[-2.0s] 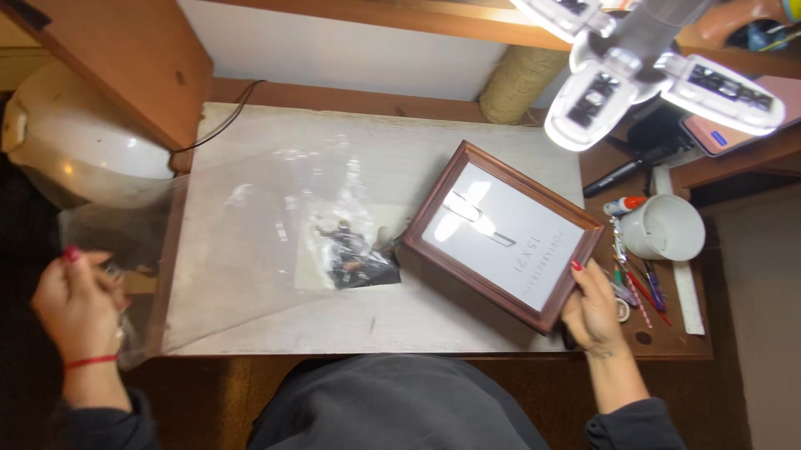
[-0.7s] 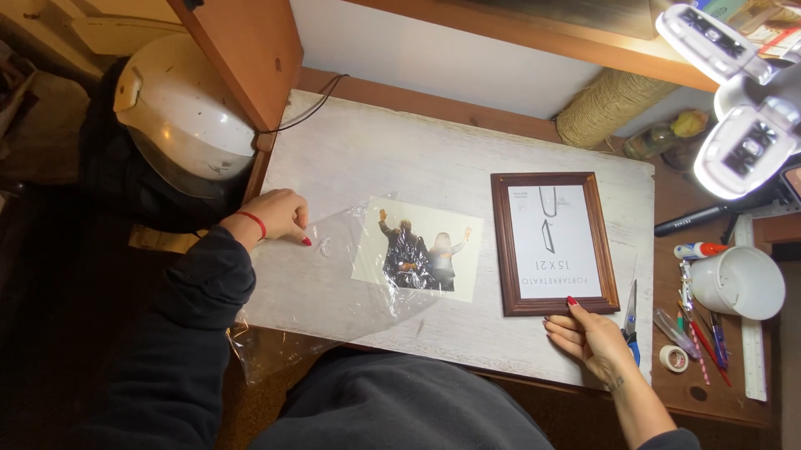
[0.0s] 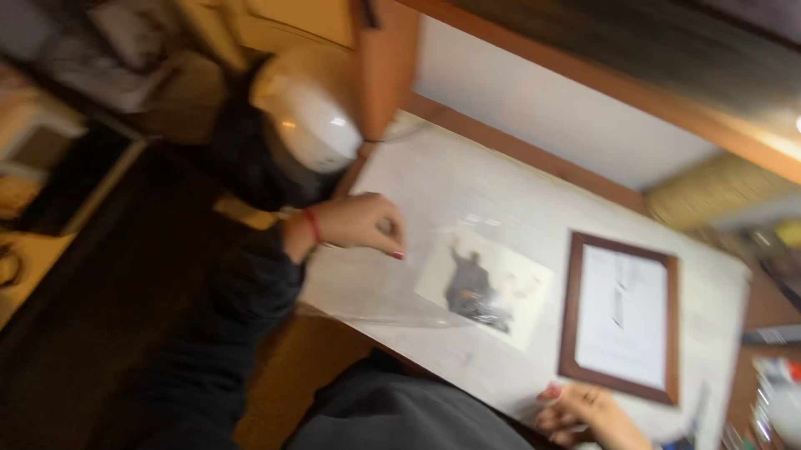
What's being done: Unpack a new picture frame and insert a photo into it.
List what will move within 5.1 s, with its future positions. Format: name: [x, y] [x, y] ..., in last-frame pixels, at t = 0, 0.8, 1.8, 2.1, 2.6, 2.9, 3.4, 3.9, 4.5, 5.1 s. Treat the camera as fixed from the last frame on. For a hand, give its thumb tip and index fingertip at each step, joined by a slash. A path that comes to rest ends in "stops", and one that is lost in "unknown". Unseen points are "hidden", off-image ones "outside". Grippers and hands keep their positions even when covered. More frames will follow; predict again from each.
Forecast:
dark wooden picture frame: [621, 316] [621, 316] [621, 316] [621, 316] [621, 316] [621, 316] [621, 316] [624, 307] [619, 305] [540, 304]
clear plastic bag: [394, 275] [323, 210] [127, 153] outside outside outside hidden hidden hidden hidden
left hand: [394, 256]/[397, 252] [227, 209]/[235, 206] [65, 184]/[63, 159] outside outside outside [339, 176]/[316, 175] [616, 244]/[620, 232] [584, 222]/[566, 227] [472, 228]/[491, 232]
right hand: [555, 387]/[547, 399] [389, 199]/[402, 167] [158, 67]/[157, 60] [118, 103]/[115, 87] [250, 148]/[253, 137] [372, 228]/[371, 221] [444, 259]/[444, 261] [602, 384]/[609, 388] [635, 379]/[640, 373] [596, 397]/[602, 385]

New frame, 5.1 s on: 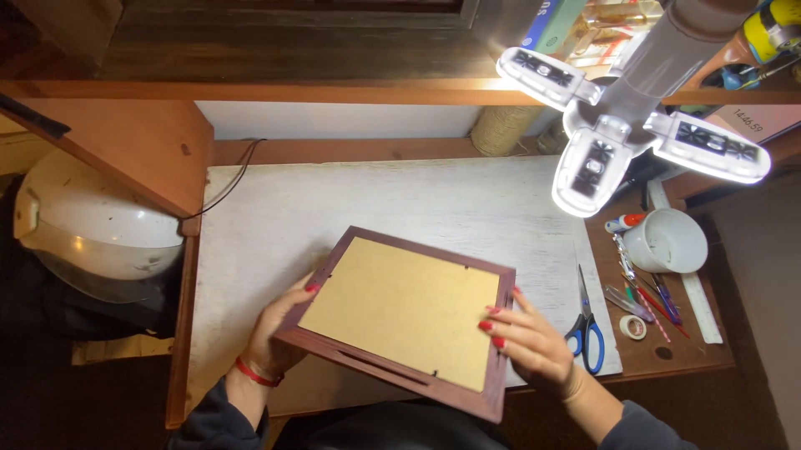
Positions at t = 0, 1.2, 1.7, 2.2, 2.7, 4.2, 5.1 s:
dark wooden picture frame: [400, 319] [515, 242] [526, 247] [506, 240] [504, 255] [513, 259] [510, 250]
tan backing board: [403, 312] [520, 248] [535, 258] [535, 269] [508, 277] [509, 261] [508, 252]
left hand: [306, 286]/[334, 263] [476, 184]/[473, 184] [477, 184]/[484, 168] [483, 183]/[483, 170] [489, 208]/[489, 196] [457, 278]/[484, 215] [461, 276]/[483, 214]
right hand: [499, 348]/[493, 343] [544, 301]/[557, 289] [565, 255]/[583, 242] [555, 251]/[564, 245] [559, 267]/[569, 260] [463, 308]/[487, 288] [461, 304]/[478, 294]

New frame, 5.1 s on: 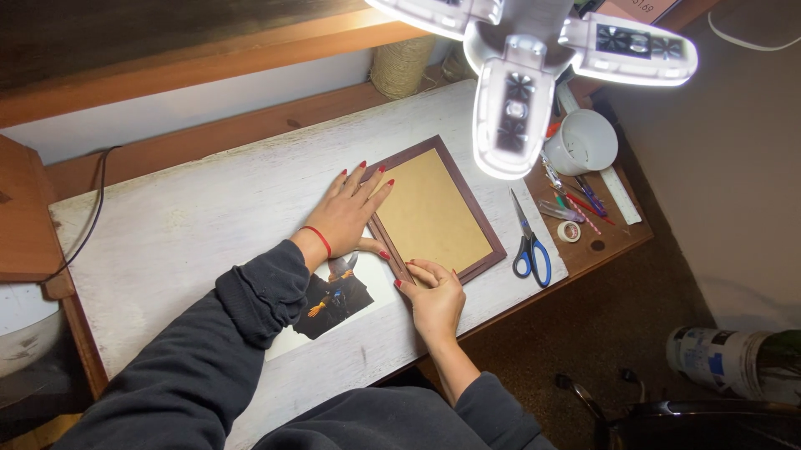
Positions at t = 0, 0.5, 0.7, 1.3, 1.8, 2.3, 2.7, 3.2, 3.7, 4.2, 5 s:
dark wooden picture frame: [428, 215] [429, 219] [437, 221] [467, 211] [461, 235] [467, 245] [464, 246] [516, 204] [549, 185] [462, 194] [435, 208]
glass pane with printed 15x21 insert sheet: hidden hidden hidden hidden [464, 230] [464, 242] [461, 244] [453, 245] [416, 270] [328, 289] [345, 301]
tan backing board: [428, 215] [429, 219] [437, 220] [465, 209] hidden hidden hidden hidden hidden hidden hidden
left hand: [389, 256]/[390, 182] [391, 256]/[388, 180] [399, 205]/[376, 161] [409, 162]/[390, 162] [384, 176]/[392, 161] [365, 187]/[406, 176] [407, 203]/[398, 196] [384, 199]/[392, 199] [348, 241]/[360, 228] [225, 314]/[233, 296] [239, 335]/[247, 310]
right hand: [398, 284]/[412, 267] [405, 289]/[423, 261] [472, 290]/[503, 270] [503, 237]/[512, 220] [531, 283]/[536, 276] [495, 302]/[493, 299] [498, 296]/[487, 289] [554, 251]/[553, 243] [585, 233]/[589, 219] [496, 226]/[491, 220] [447, 316]/[420, 296]

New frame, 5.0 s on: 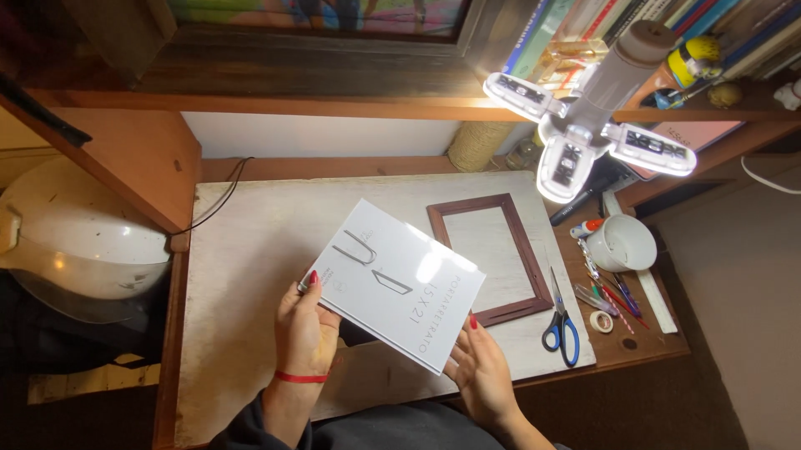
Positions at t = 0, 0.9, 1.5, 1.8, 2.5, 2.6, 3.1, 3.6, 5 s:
glass pane with printed 15x21 insert sheet: [393, 284] [404, 352] [334, 355] [250, 388] outside outside outside outside hidden
left hand: [313, 277]/[324, 263] [384, 325]/[385, 334] [294, 379]/[291, 359] outside outside outside outside outside outside
right hand: [471, 325]/[451, 309] [455, 304]/[432, 291] [372, 321]/[358, 308] [276, 340]/[272, 336] outside outside outside outside outside

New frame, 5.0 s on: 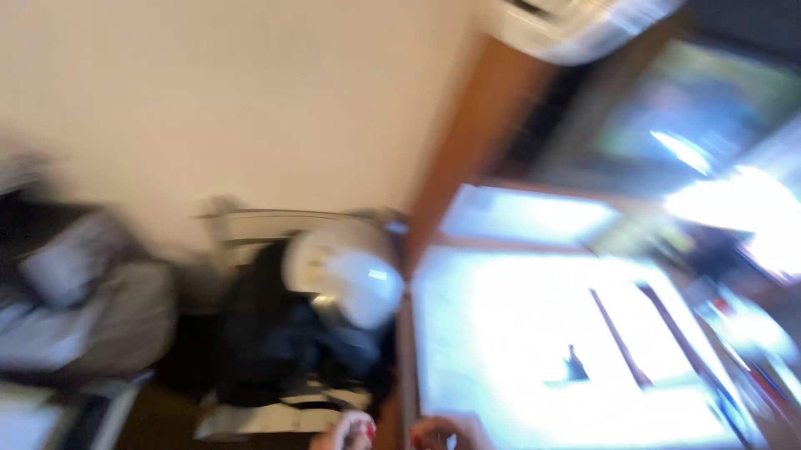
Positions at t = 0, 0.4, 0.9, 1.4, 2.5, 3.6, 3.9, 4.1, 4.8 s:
left hand: [353, 405]/[352, 397] [520, 392]/[516, 387] [571, 368]/[554, 349] [617, 413]/[592, 358] [617, 410]/[592, 364] outside outside outside outside
right hand: [443, 435]/[453, 424] [653, 423]/[663, 412] [667, 386]/[675, 363] [641, 378]/[640, 352] [635, 345]/[627, 321] outside outside outside outside

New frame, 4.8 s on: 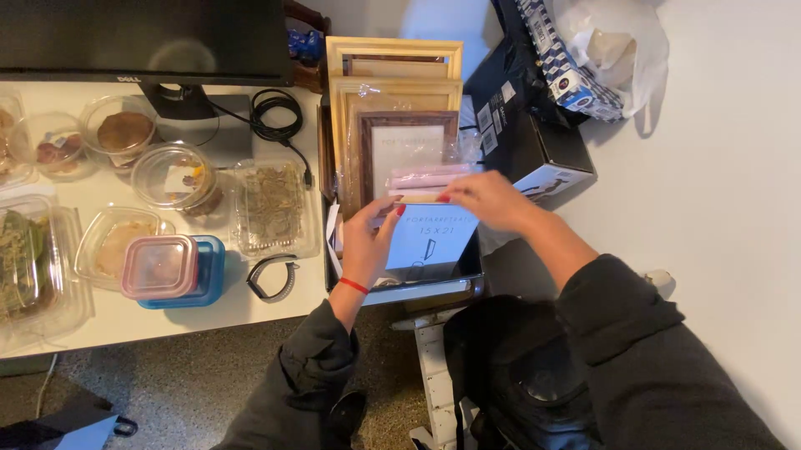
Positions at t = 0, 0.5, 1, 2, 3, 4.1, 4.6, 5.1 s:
tan backing board: hidden hidden hidden [401, 193] [358, 193] outside outside outside
left hand: [399, 212]/[396, 198] [394, 208]/[399, 210] [398, 209]/[400, 206] [386, 201]/[384, 197] [310, 141]/[318, 142] outside outside outside
right hand: [448, 200]/[445, 196] [444, 208]/[443, 206] [443, 202]/[440, 195] [425, 203]/[421, 195] [455, 203]/[454, 203] outside outside outside

